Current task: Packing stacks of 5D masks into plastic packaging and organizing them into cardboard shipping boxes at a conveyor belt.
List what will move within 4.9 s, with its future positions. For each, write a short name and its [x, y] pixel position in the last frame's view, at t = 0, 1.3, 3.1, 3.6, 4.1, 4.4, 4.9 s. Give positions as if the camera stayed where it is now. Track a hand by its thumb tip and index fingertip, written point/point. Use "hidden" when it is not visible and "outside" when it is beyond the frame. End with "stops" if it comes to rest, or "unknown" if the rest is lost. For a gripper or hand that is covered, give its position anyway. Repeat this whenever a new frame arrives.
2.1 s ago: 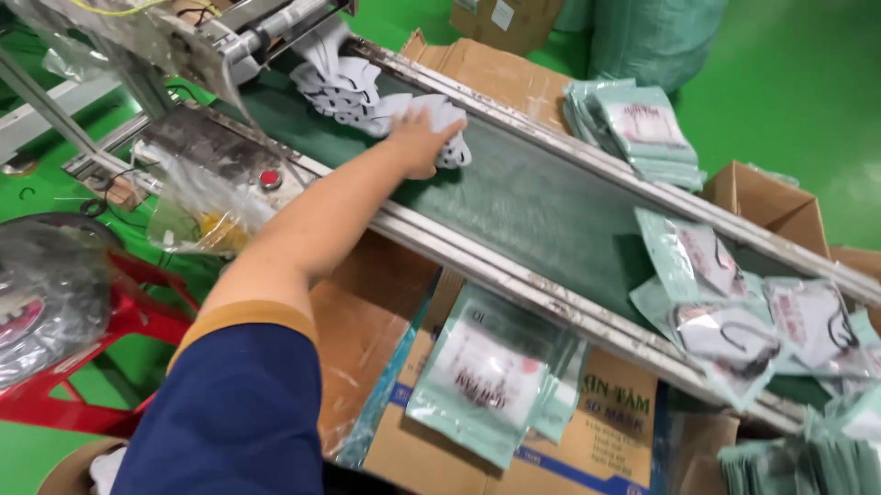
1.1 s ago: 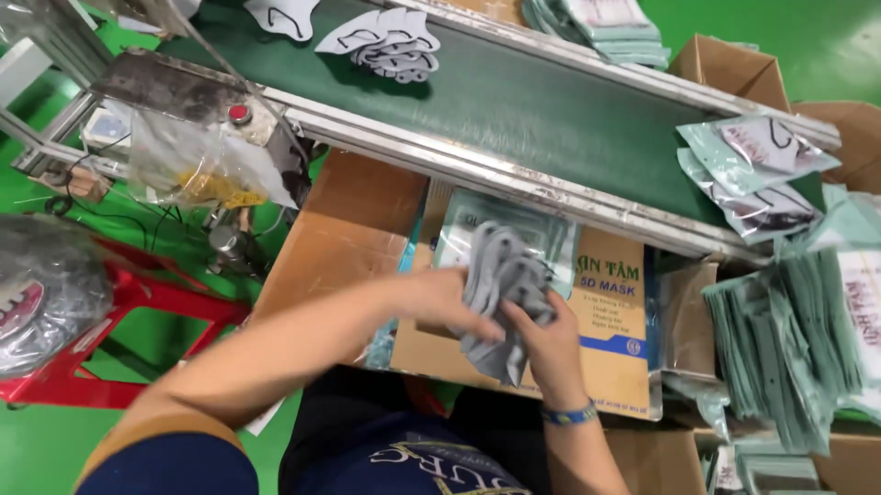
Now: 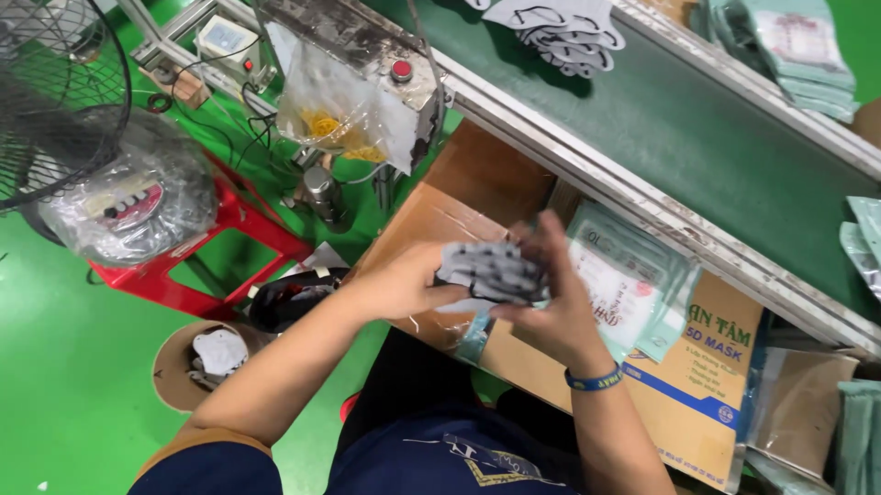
stack of gray masks: [493, 272] [489, 349] hidden hidden hidden [584, 455] outside
mint green plastic mask pouch: [617, 282] [587, 281] hidden hidden [562, 446] [592, 443] outside
left hand: [462, 303]/[484, 260] [458, 334]/[501, 300] unknown
right hand: [490, 306]/[545, 219] [567, 350]/[568, 329] [589, 403]/[587, 401] [511, 345]/[501, 348] [574, 447]/[569, 429] [597, 428]/[593, 418] unknown

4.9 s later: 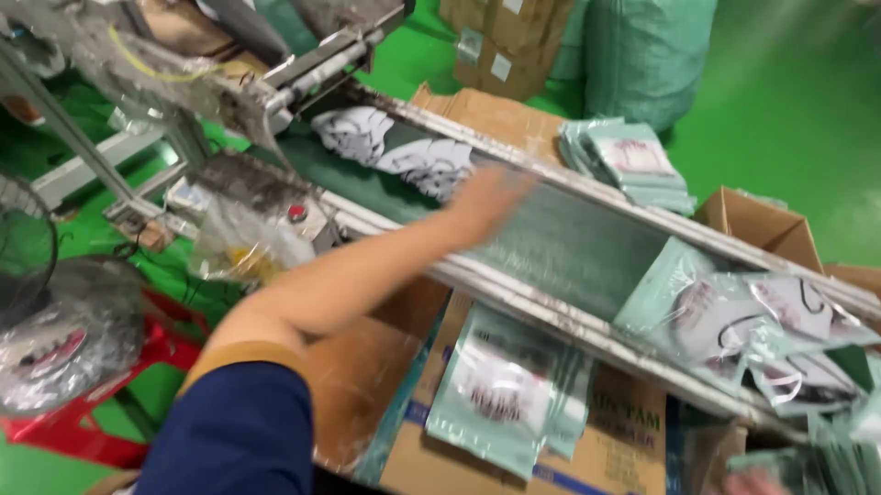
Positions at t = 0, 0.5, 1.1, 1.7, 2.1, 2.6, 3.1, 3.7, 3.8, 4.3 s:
stack of gray masks: [429, 166] [461, 186] [495, 406] [389, 446] [397, 441] [445, 437] [381, 409] outside outside [449, 474]
mint green plastic mask pouch: [496, 389] [496, 389] [496, 389] [496, 389] [496, 389] [496, 389] [520, 396] [525, 404] [533, 420] [557, 477]
left hand: [518, 207]/[535, 177] [463, 199]/[478, 178] [463, 436]/[483, 358] [390, 447]/[399, 380] [395, 446]/[402, 391] [390, 489]/[410, 391] [376, 436]/[388, 403] outside outside [456, 453]/[465, 431]

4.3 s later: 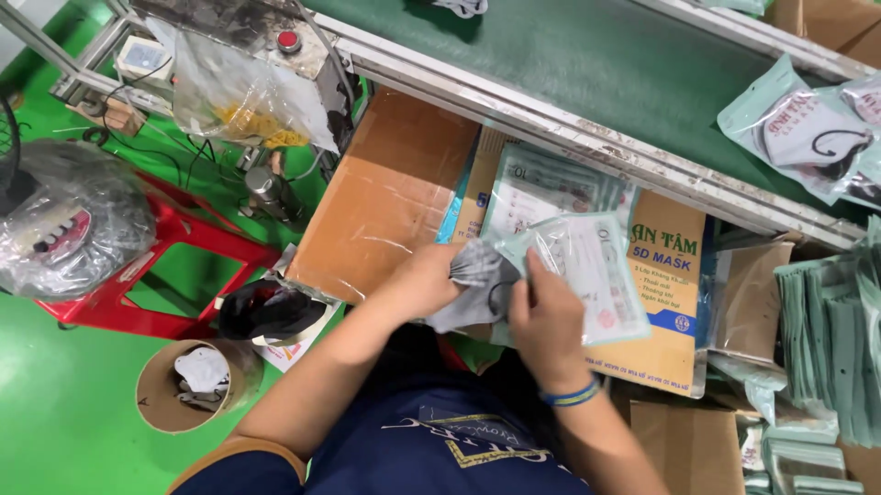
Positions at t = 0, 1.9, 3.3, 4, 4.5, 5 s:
stack of gray masks: [475, 285] [775, 86] stops
stack of gray masks: [461, 7] [461, 7] [510, 355] [404, 250] [435, 245] [465, 289]
mint green plastic mask pouch: [585, 278] [760, 83] stops
left hand: [479, 280]/[486, 260] [559, 26]/outside [482, 377]/[492, 317] [408, 297]/[403, 224] [397, 311]/[413, 222] [443, 304]/[465, 254]
right hand: [517, 284]/[521, 256] [771, 340]/[795, 331] [553, 367]/[530, 337] [414, 280]/[419, 241] [433, 290]/[432, 268] [535, 290]/[534, 275]

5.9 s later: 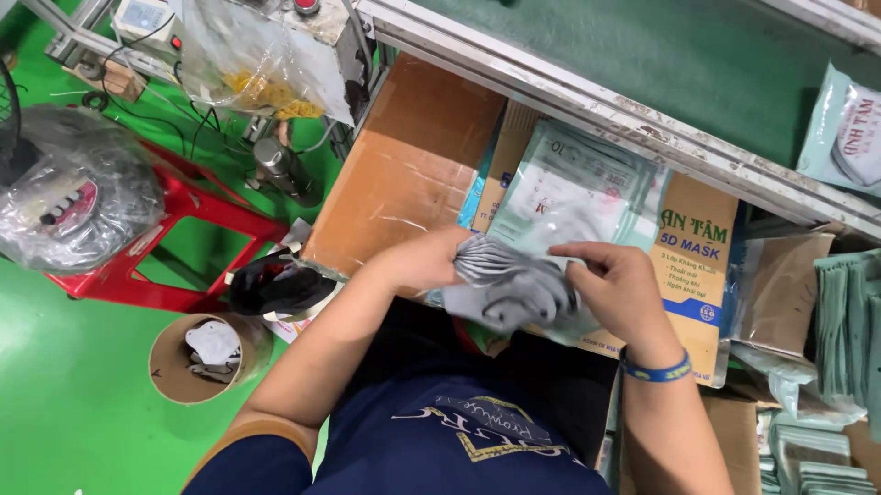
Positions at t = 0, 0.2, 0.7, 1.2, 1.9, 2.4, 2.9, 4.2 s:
stack of gray masks: [509, 286] [507, 255] [557, 362] [563, 350] [582, 357] [579, 350] [594, 362] [863, 68]
mint green plastic mask pouch: [567, 261] [607, 259] [545, 354] [568, 333] [589, 344] [581, 337] [588, 354] [825, 54]
left hand: [489, 296]/[504, 280] [505, 265]/[512, 248] [544, 377]/[552, 352] [537, 323]/[538, 311] [536, 319]/[535, 311] [549, 324]/[553, 305] [532, 331]/[533, 319] outside
right hand: [571, 271]/[553, 255] [527, 272]/[533, 236] [536, 343]/[541, 303] [563, 326]/[559, 316] [610, 322]/[603, 315] [584, 326]/[579, 314] [601, 345]/[600, 333] [699, 311]/[694, 310]

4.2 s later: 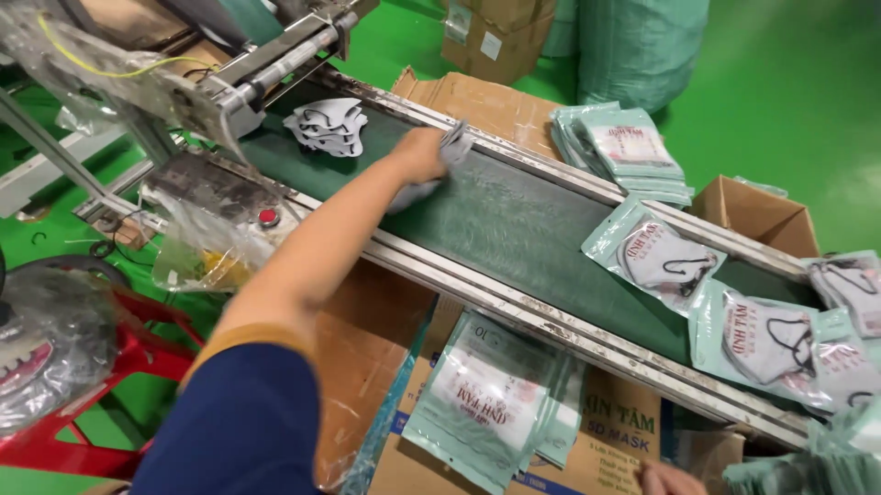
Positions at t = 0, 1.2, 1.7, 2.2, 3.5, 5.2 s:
stack of gray masks: [438, 159] [386, 389] [392, 446] [443, 491] [464, 403] [667, 278]
stack of gray masks: [328, 127] [328, 127] [328, 127] [328, 127] [328, 127] [414, 123]
mint green plastic mask pouch: [482, 399] [482, 399] [482, 399] [490, 364] [506, 408] [652, 273]
left hand: [448, 167]/[446, 151] [389, 408]/[391, 347] [368, 466]/[385, 413] [448, 487]/[468, 444] [451, 408]/[468, 396] [427, 146]/[455, 123]
right hand: [651, 464]/[647, 461] [396, 407]/[405, 373] [436, 465]/[443, 441] [492, 415]/[499, 404] [471, 421]/[483, 378] unknown

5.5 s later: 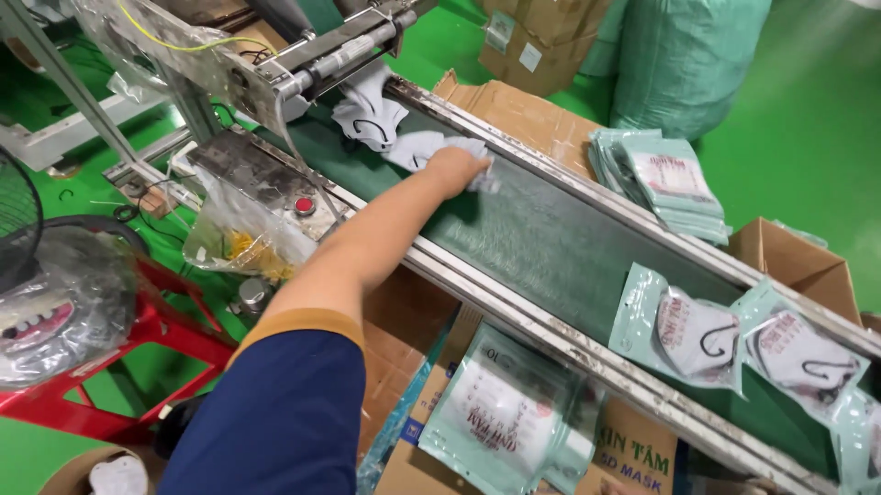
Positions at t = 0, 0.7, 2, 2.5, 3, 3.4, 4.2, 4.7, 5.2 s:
stack of gray masks: [443, 155] [474, 441] outside outside outside [428, 468] [434, 474] [481, 451] hidden
mint green plastic mask pouch: [498, 410] [498, 410] [498, 410] [514, 405] [516, 405] [500, 483] outside [464, 474] outside
left hand: [475, 173]/[488, 164] [447, 478]/[476, 378] outside/[407, 469] outside/[440, 471] outside [418, 459]/[434, 443] [420, 446]/[446, 435] [445, 472]/[458, 466] outside/[410, 485]

